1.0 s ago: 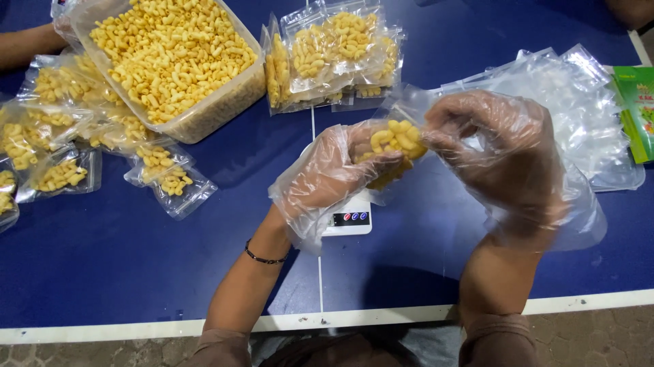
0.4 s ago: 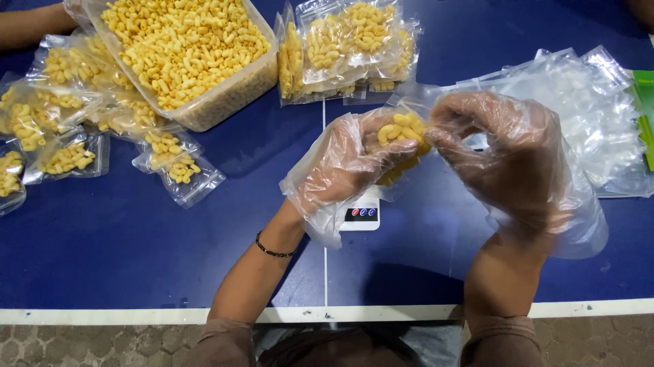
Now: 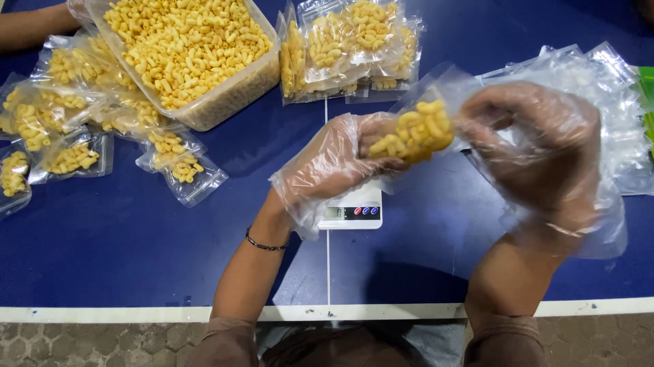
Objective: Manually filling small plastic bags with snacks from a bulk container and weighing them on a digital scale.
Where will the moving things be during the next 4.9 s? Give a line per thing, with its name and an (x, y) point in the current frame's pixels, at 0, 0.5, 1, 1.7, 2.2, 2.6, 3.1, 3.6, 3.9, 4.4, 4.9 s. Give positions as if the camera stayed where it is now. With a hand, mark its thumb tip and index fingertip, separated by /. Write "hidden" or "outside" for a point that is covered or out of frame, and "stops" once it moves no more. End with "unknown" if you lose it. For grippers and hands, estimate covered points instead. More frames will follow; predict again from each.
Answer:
small clear zip bag of yellow snacks: (419, 131) (410, 143) (396, 151) (390, 141) (387, 147) (382, 151) (376, 154) (384, 156) (377, 150) (380, 145) (388, 128)
left hand: (405, 170)/(418, 129) (410, 179)/(426, 141) (407, 161)/(418, 145) (404, 150)/(412, 121) (397, 137)/(409, 118) (398, 129)/(401, 121) (388, 129)/(389, 119) (387, 130)/(390, 124) (365, 128)/(382, 111) (356, 143)/(345, 101) (378, 163)/(401, 126)
right hand: (453, 112)/(472, 110) (433, 129)/(447, 122) (422, 130)/(429, 127) (429, 115)/(444, 76) (417, 122)/(428, 124) (398, 120)/(410, 117) (392, 123)/(401, 117) (387, 117)/(400, 119) (406, 123)/(411, 120) (415, 115)/(418, 120) (404, 122)/(414, 112)

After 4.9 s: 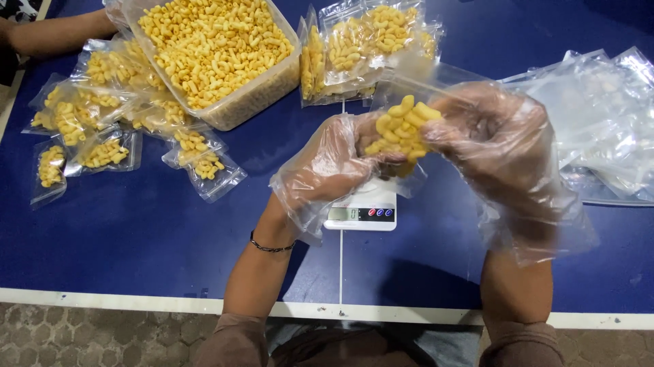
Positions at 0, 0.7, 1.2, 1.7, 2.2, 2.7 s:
small clear zip bag of yellow snacks: (406, 127) (445, 80) (361, 75) (405, 57) (379, 52) hidden
left hand: (394, 161)/(418, 126) (399, 125)/(389, 92) (380, 99)/(370, 66) (333, 78)/(349, 69) (183, 59)/(201, 53) (180, 69)/(198, 63)
right hand: (421, 122)/(432, 112) (424, 107)/(429, 72) (392, 137)/(388, 93) (442, 95)/(440, 98) (395, 82)/(395, 79) (331, 25)/(324, 37)

